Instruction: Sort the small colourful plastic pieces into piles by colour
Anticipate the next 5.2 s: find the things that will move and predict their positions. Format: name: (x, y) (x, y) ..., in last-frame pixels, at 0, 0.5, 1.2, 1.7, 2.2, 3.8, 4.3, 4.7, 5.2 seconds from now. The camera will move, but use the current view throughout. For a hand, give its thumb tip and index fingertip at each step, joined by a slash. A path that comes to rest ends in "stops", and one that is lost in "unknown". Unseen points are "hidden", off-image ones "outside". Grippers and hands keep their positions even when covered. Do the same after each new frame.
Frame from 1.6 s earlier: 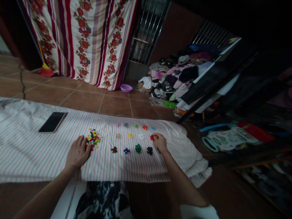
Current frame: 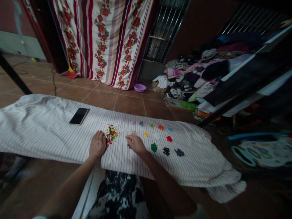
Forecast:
small yellow plastic piece: hidden hidden (122, 128) (148, 132) (147, 132) hidden hidden hidden hidden
right hand: (128, 139)/(124, 139) (120, 133)/(117, 134) (123, 131)/(122, 128) (149, 134)/(147, 132) (150, 133)/(146, 132) (128, 135)/(125, 135) (114, 142)/(114, 141) (115, 142)/(114, 141) (117, 143)/(114, 141)

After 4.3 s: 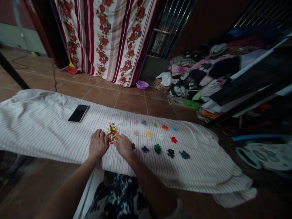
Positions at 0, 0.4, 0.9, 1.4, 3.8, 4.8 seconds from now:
small yellow plastic piece: hidden (116, 141) (117, 141) (136, 135) (147, 131) hidden
right hand: (115, 142)/(115, 140) (117, 142)/(115, 141) (118, 143)/(115, 141) (138, 137)/(134, 135) (146, 133)/(144, 131) (136, 135)/(135, 131)

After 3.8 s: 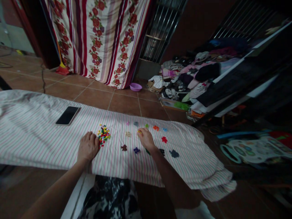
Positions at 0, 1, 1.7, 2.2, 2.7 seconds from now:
right hand: (138, 133)/(136, 132) (128, 136)/(128, 132) (114, 133)/(109, 130) (99, 128)/(95, 127) (100, 130)/(100, 131)

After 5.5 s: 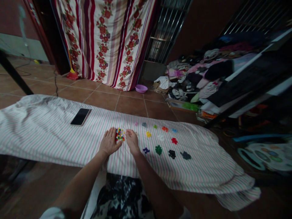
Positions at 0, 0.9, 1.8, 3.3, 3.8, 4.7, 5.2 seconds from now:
small red plastic piece: hidden (122, 136) (123, 136) (178, 140) (177, 141) (176, 140) hidden
left hand: (121, 141)/(116, 129) (115, 137)/(116, 131) (115, 141)/(111, 134) stops
right hand: (127, 133)/(124, 130) (124, 138)/(121, 136) (124, 138)/(122, 137) (180, 142)/(177, 140) (179, 141)/(174, 140) (179, 141)/(175, 138) (145, 133)/(141, 132)

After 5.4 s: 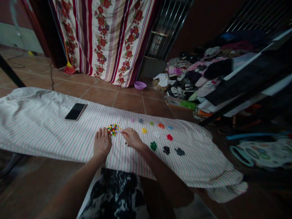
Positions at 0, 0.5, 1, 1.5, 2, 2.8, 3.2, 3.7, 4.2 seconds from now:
small orange plastic piece: hidden hidden (116, 132) (125, 131) (160, 126) (164, 126) hidden hidden hidden
right hand: (124, 134)/(120, 134) (117, 134)/(114, 134) (117, 135)/(116, 135) (126, 133)/(124, 133) (161, 128)/(159, 127) (166, 127)/(163, 126) (160, 125)/(157, 124) (123, 131)/(119, 131) (112, 134)/(110, 132)

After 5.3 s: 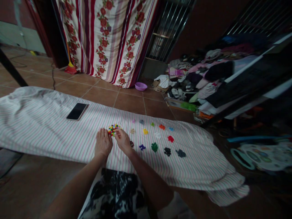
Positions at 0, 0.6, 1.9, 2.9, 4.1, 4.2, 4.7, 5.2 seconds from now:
small white plastic piece: (115, 133) (127, 133) (160, 135) hidden hidden hidden hidden hidden
small pink plastic piece: hidden hidden hidden hidden (120, 131) (120, 131) (130, 124) (136, 120)
right hand: (116, 134)/(113, 132) (128, 133)/(125, 132) (162, 137)/(160, 135) (126, 133)/(122, 133) (119, 133)/(117, 132) (120, 133)/(117, 132) (130, 126)/(127, 125) (137, 121)/(135, 120)

